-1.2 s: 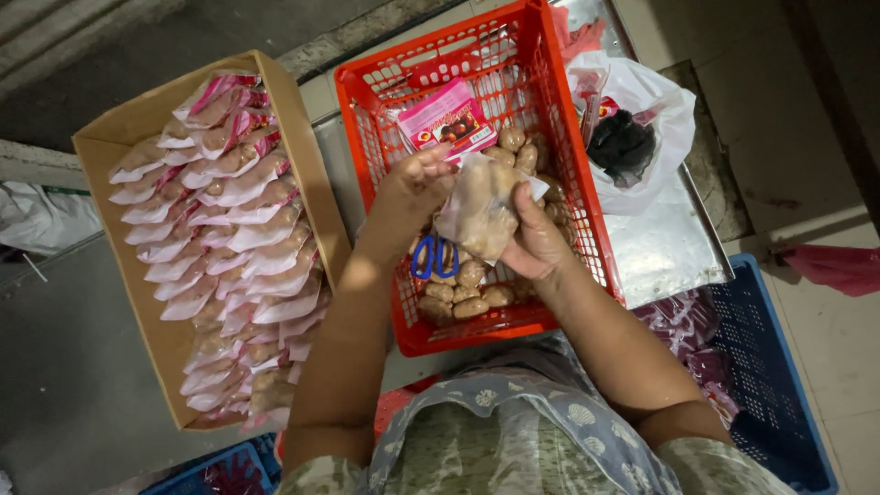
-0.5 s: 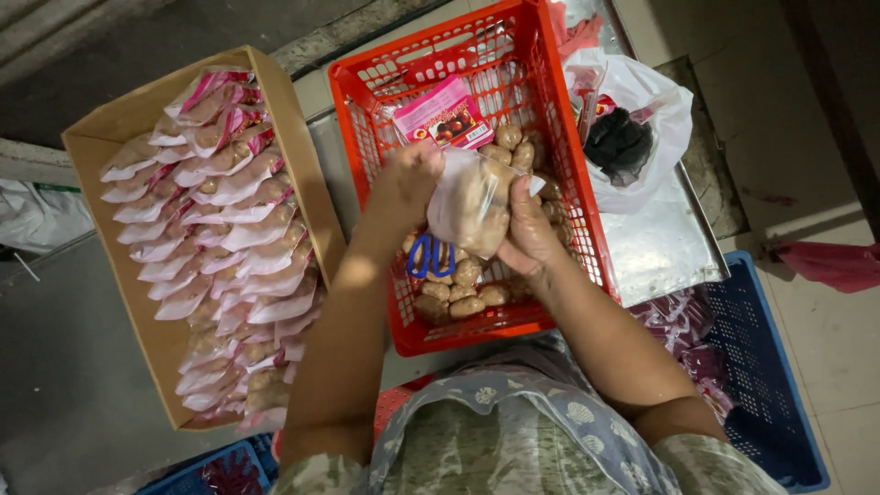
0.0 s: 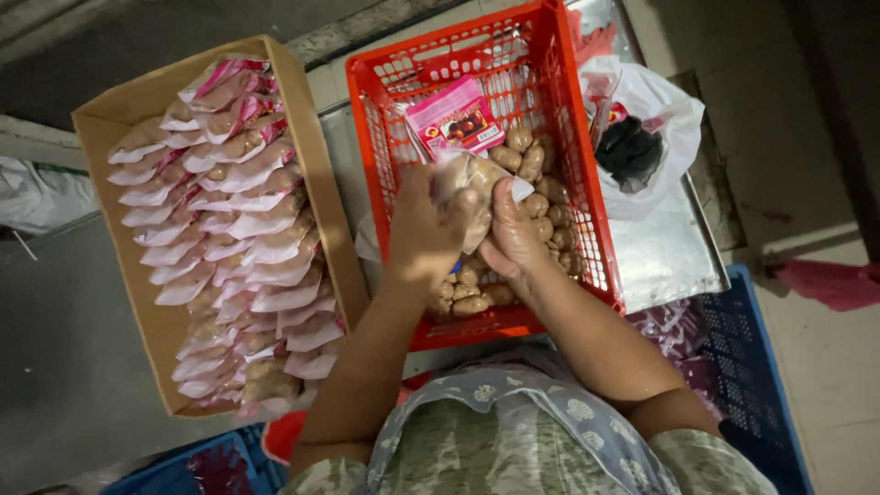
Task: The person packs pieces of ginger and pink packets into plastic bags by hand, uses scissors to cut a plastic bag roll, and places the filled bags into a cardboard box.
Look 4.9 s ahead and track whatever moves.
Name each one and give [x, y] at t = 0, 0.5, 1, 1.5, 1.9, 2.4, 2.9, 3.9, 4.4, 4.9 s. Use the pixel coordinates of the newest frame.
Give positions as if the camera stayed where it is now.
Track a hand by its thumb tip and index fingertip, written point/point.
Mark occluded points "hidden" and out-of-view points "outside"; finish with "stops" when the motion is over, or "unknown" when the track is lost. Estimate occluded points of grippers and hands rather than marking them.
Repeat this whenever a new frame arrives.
clear plastic bag filled with brown ginger pieces: [472, 197] [472, 209] [502, 198] [515, 185] [518, 195] [520, 168] [485, 186] [446, 242] [444, 253] [442, 259]
left hand: [467, 193]/[443, 172] [462, 177]/[460, 184] [502, 146]/[499, 152] [512, 125]/[506, 119] [529, 166]/[498, 133] [480, 146]/[482, 157] [461, 153]/[458, 155] [414, 204]/[421, 214] [445, 215]/[438, 224] [439, 217]/[438, 225]
right hand: [506, 174]/[464, 170] [482, 204]/[477, 187] [517, 206]/[507, 180] [523, 170]/[518, 154] [541, 149]/[540, 168] [641, 106]/[548, 106] [523, 148]/[489, 150] [436, 227]/[445, 205] [450, 252]/[458, 233] [471, 257]/[445, 210]

